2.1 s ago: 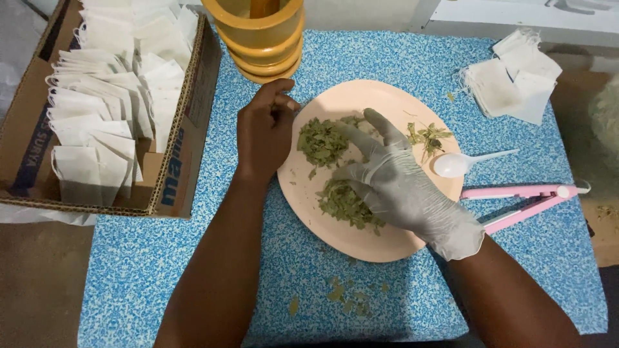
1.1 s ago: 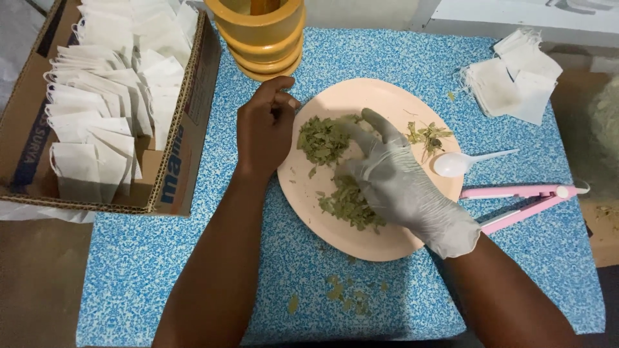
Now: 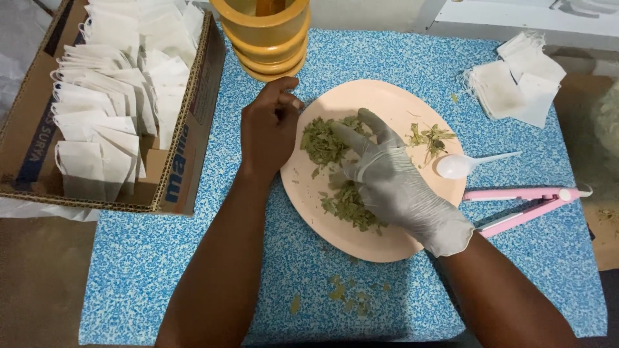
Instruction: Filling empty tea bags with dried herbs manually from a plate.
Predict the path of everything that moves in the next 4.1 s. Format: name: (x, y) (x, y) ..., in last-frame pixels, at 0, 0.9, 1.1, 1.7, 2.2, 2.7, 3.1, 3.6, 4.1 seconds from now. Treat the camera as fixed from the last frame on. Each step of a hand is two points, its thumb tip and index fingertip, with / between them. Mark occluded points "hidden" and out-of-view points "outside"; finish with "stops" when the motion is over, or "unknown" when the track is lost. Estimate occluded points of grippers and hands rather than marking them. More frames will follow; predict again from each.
right hand: (349, 168)/(357, 111) (362, 163)/(379, 100) (352, 148)/(378, 101) (364, 177)/(371, 106) (354, 172)/(362, 111) (353, 167)/(362, 106) (357, 172)/(371, 107) (349, 169)/(359, 117) (334, 171)/(356, 105)

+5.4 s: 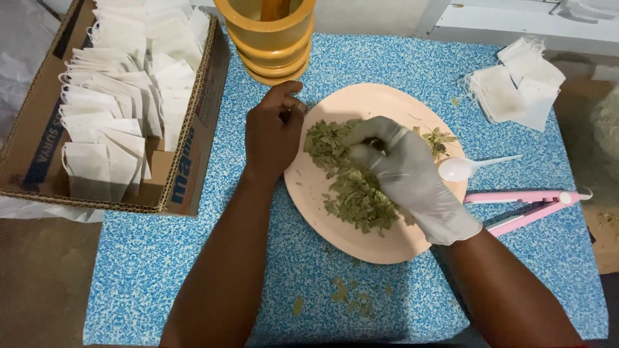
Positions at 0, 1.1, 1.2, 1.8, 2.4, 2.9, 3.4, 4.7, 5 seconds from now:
right hand: (351, 148)/(345, 140) (436, 125)/(440, 120) (437, 126)/(441, 121) (437, 131)/(433, 129) (460, 121)/(450, 118) (352, 180)/(340, 179) (352, 175)/(337, 170) (344, 169)/(338, 162) (345, 170)/(338, 166)

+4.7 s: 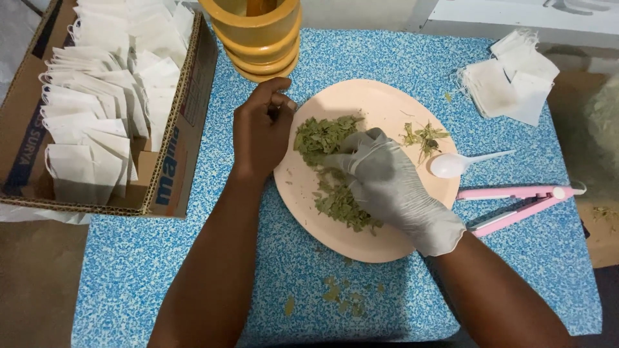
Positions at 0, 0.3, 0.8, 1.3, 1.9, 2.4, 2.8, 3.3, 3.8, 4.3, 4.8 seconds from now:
right hand: (335, 169)/(328, 162) (337, 170)/(329, 166) (334, 170)/(328, 167) (333, 170)/(327, 167) (332, 171)/(325, 167) (332, 172)/(325, 168) (334, 177)/(325, 169) (346, 168)/(331, 163) (362, 169)/(342, 153) (351, 154)/(347, 141) (343, 148)/(343, 145)

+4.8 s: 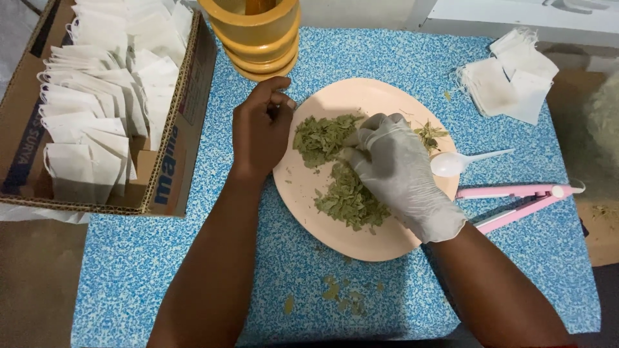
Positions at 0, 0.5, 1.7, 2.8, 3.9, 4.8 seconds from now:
left hand: (282, 102)/(286, 81) (283, 103)/(286, 82) (282, 104)/(287, 81) (322, 131)/(334, 110) (323, 134)/(338, 114) (324, 132)/(339, 113)
right hand: (344, 147)/(343, 143) (340, 153)/(345, 150) (347, 157)/(349, 152) (356, 141)/(355, 135) (355, 141)/(354, 137) (354, 141)/(350, 132)

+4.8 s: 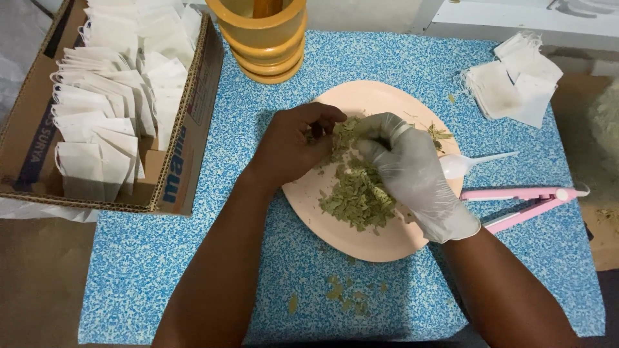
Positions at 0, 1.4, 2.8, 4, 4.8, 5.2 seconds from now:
left hand: (328, 133)/(343, 115) (331, 142)/(343, 121) (295, 107)/(296, 80) stops
right hand: (357, 142)/(354, 133) (463, 126)/(452, 112) (365, 168)/(356, 157) (351, 162)/(337, 155) (343, 162)/(331, 156) (341, 163)/(330, 158)

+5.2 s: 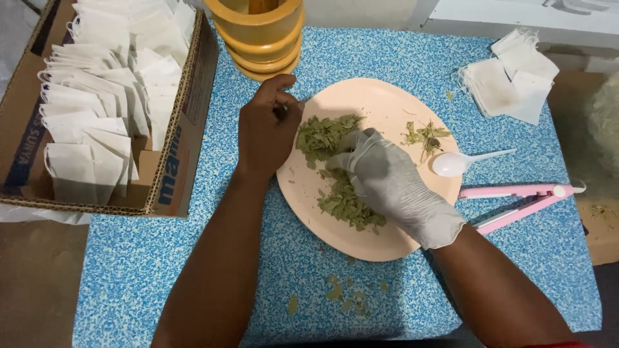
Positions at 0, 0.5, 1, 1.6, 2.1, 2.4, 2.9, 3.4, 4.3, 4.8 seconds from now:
right hand: (339, 163)/(328, 159) (333, 164)/(327, 166) (335, 169)/(323, 174) (355, 156)/(343, 156) (353, 159)/(341, 154) (358, 167)/(344, 163) (357, 158)/(341, 155) (358, 160)/(344, 161) (363, 158)/(356, 158) (365, 153)/(355, 156)

